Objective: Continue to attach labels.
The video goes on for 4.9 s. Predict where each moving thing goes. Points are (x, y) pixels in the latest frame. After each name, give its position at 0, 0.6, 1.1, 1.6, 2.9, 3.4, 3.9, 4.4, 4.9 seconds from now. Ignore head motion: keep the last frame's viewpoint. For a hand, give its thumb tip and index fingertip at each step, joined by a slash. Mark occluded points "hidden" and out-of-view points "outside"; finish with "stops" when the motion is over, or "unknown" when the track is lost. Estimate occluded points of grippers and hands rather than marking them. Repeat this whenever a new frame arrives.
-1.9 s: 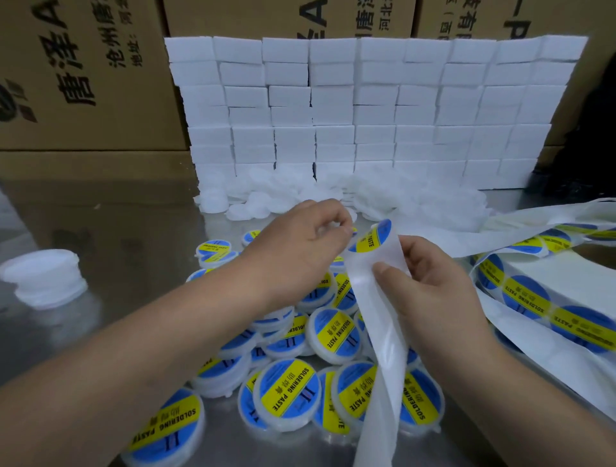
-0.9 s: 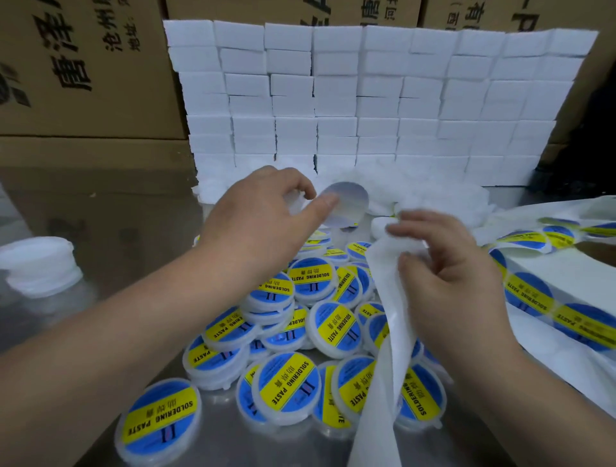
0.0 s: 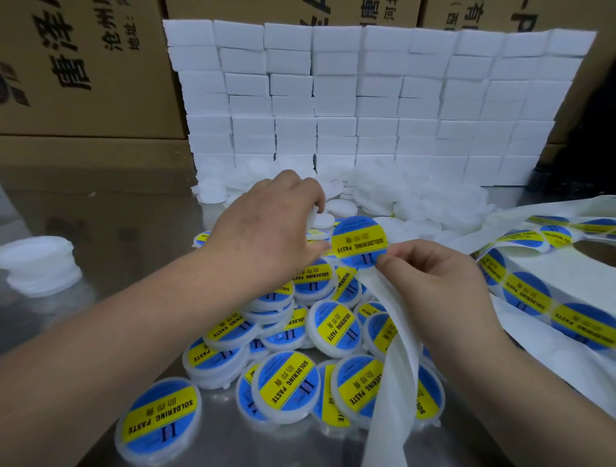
white label backing strip: (402, 327) (394, 333) (388, 350) (387, 351) (395, 335) (377, 320) (358, 290) (381, 299) (393, 295)
round white plastic container: (311, 220) (317, 235) (329, 242) (331, 238) (294, 256) (321, 342) stops
round blue and yellow label: (359, 242) (344, 237) (331, 242) (331, 239) (295, 256) (321, 340) stops
round blue and yellow label: hidden hidden hidden hidden hidden hidden (369, 199) (387, 230) (384, 236)
left hand: (333, 240)/(323, 207) (323, 198)/(348, 193) (342, 213)/(356, 204) (352, 221)/(358, 205) (292, 215)/(288, 232) (359, 223)/(387, 222) (358, 221)/(372, 190) (312, 179)/(332, 173) (334, 219)/(320, 214)
right hand: (375, 252)/(368, 258) (359, 260)/(358, 264) (359, 276)/(337, 255) (361, 272)/(334, 258) (381, 253)/(359, 250) (369, 274)/(359, 238) (394, 232)/(368, 235) (386, 261)/(386, 253) (397, 269)/(391, 256)

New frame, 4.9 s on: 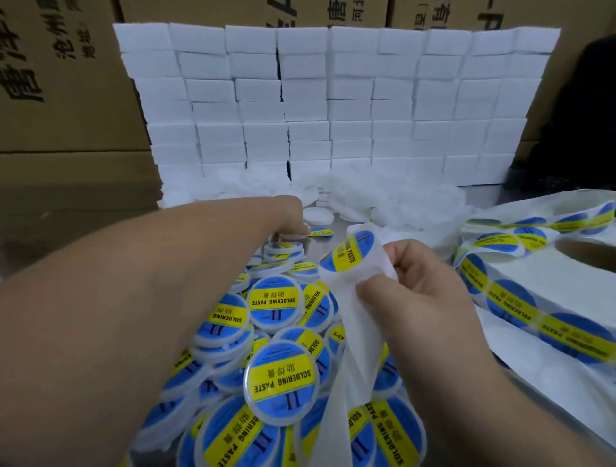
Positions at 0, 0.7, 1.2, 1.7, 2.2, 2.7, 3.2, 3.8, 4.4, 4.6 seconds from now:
white label backing strip: (360, 323) (359, 325) (356, 330) (358, 336) (339, 351) (370, 341) (374, 363) (358, 373) (349, 384) (350, 384)
round white plastic container: hidden hidden (293, 176) (291, 210) (287, 270) (209, 203) (238, 223) (272, 248) (284, 264) (286, 262)
round blue and yellow label: (347, 252) (347, 249) (337, 258) (331, 265) (312, 282) (271, 196) (332, 261) (298, 265) (286, 266) (287, 263)
left hand: (309, 229)/(294, 224) (299, 232)/(291, 229) (292, 157)/(301, 156) (317, 244)/(340, 263) (347, 308)/(332, 280) (253, 172)/(250, 208) (316, 268)/(278, 229) (274, 201)/(307, 195) (290, 230)/(320, 218) (300, 238)/(320, 217)
right hand: (363, 290)/(356, 276) (359, 287)/(352, 275) (346, 288)/(329, 264) (338, 273)/(321, 261) (329, 283)/(305, 275) (372, 270)/(359, 218) (344, 245)/(343, 293) (322, 279)/(319, 304) (319, 294)/(286, 291) (325, 292)/(290, 286)

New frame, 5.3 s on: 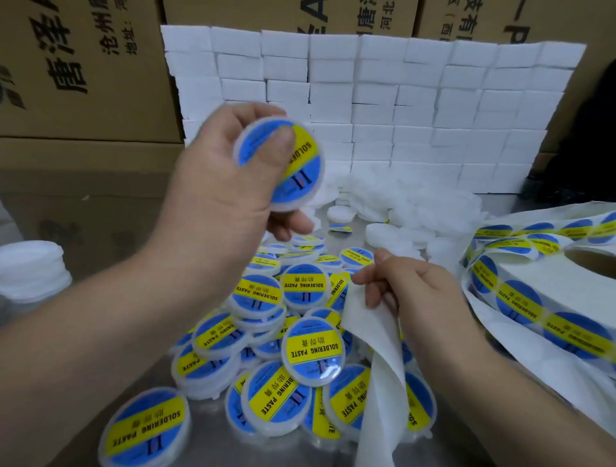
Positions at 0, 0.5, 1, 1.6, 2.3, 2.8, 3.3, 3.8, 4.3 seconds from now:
white label backing strip: (380, 342) (374, 359) (369, 332) (363, 305) (382, 323) (389, 308) (383, 312) (381, 324) (373, 329)
round white plastic container: (279, 164) (345, 271) (278, 254) hidden hidden hidden hidden hidden hidden
round blue and yellow label: (280, 162) (345, 271) (279, 254) hidden hidden hidden hidden hidden hidden
round blue and yellow label: hidden hidden hidden (363, 210) (388, 238) (396, 234) (388, 238) (372, 243) (364, 250)
left hand: (292, 128)/(298, 129) (373, 242)/(346, 229) (294, 226)/(285, 227) (345, 217)/(360, 206) (379, 269)/(380, 217) (311, 213)/(300, 220) (318, 217)/(311, 214) (328, 160)/(346, 153) (365, 251)/(383, 241)
right hand: (365, 247)/(354, 294) (373, 263)/(365, 292) (368, 283)/(350, 247) (361, 285)/(377, 239) (383, 260)/(370, 241) (392, 269)/(378, 233) (385, 268)/(372, 232) (368, 264)/(362, 244) (350, 262)/(346, 255)

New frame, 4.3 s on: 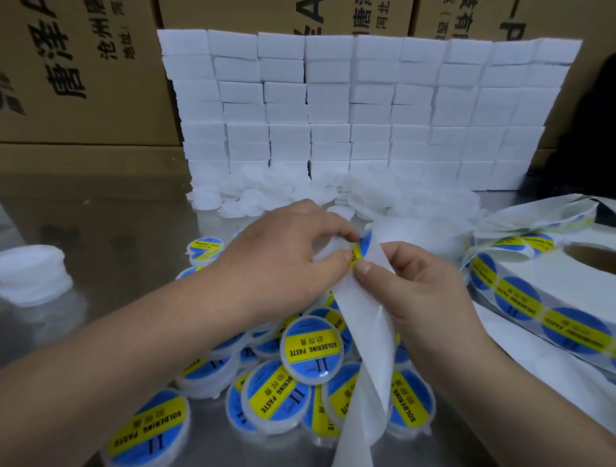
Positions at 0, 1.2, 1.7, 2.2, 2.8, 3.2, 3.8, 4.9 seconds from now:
white label backing strip: (371, 327) (386, 335) (398, 336) (379, 344) (381, 347) (382, 346) (387, 369) (350, 306)
round white plastic container: hidden (290, 207) (282, 201) (315, 237) (328, 239) (326, 237) (352, 281) hidden
round blue and yellow label: (360, 248) (356, 223) (376, 230) (335, 240) (330, 242) (328, 239) (352, 281) hidden
left hand: (362, 250)/(380, 240) (341, 208)/(318, 192) (293, 202)/(297, 178) (326, 214)/(350, 197) (342, 230)/(359, 201) (342, 224)/(360, 199) (362, 236)/(376, 250) (341, 213)/(370, 231)
right hand: (347, 261)/(342, 254) (379, 260)/(353, 269) (384, 235)/(376, 246) (358, 269)/(342, 270) (357, 269)/(332, 259) (342, 261)/(330, 260) (366, 251)/(349, 261) (363, 294)/(352, 224)

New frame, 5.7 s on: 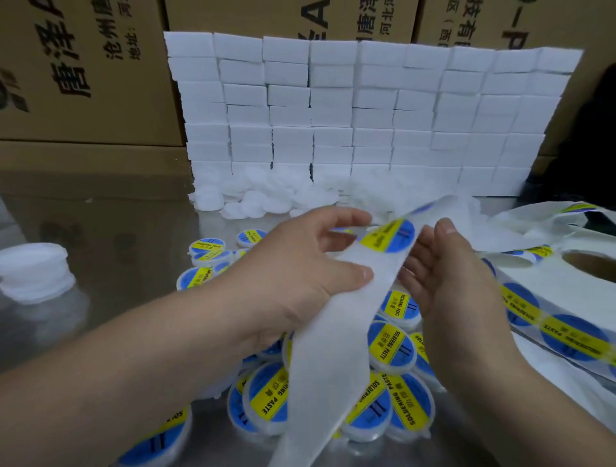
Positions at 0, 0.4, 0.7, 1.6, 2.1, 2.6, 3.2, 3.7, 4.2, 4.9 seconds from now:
white label backing strip: (342, 323) (377, 343) (388, 340) (385, 332) (380, 329) (372, 319) (370, 306) (382, 319) (390, 323) (395, 327)
round white plastic container: hidden hidden hidden hidden (345, 195) (334, 247) (300, 209) (298, 214) (296, 211) (293, 207)
round blue and yellow label: (388, 236) (390, 279) (400, 284) (397, 274) (388, 263) (370, 247) (350, 214) (366, 226) (363, 252) (366, 234)
left hand: (374, 274)/(387, 222) (359, 239)/(360, 194) (339, 212)/(348, 207) (375, 212)/(368, 216) (352, 155)/(360, 162) (356, 241)/(373, 234) (337, 202)/(331, 216) (355, 216)/(317, 206) (347, 262)/(321, 214) (305, 191)/(310, 157)
right hand: (426, 226)/(381, 225) (398, 268)/(386, 251) (403, 271)/(393, 243) (396, 267)/(405, 225) (387, 246)/(395, 229) (368, 273)/(399, 206) (381, 268)/(390, 200) (383, 270)/(360, 260) (380, 245)/(374, 269) (377, 248)/(374, 254)

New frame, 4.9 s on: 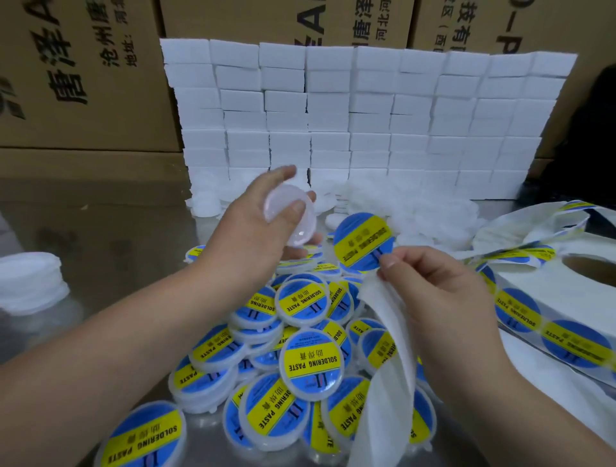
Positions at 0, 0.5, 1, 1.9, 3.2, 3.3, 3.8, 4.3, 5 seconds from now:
white label backing strip: (395, 337) (385, 347) (384, 348) (387, 341) (363, 339) (355, 319) (392, 285) (385, 341) (378, 325)
round white plastic container: (290, 215) (324, 247) (327, 249) (270, 179) hidden hidden hidden hidden (306, 274)
round blue and yellow label: (364, 242) (335, 245) (331, 246) (271, 177) hidden hidden hidden hidden (306, 271)
left hand: (301, 198)/(306, 164) (318, 213)/(348, 210) (335, 234)/(348, 209) (279, 147)/(285, 131) (353, 226)/(377, 217) (354, 236)/(369, 218) (336, 206)/(362, 205) (353, 293)/(359, 301) (287, 218)/(298, 210)
right hand: (375, 256)/(372, 262) (343, 273)/(340, 262) (356, 281)/(333, 259) (381, 250)/(365, 280) (361, 290)/(342, 256) (385, 291)/(358, 274) (425, 235)/(398, 246) (367, 273)/(365, 279) (378, 300)/(350, 286)

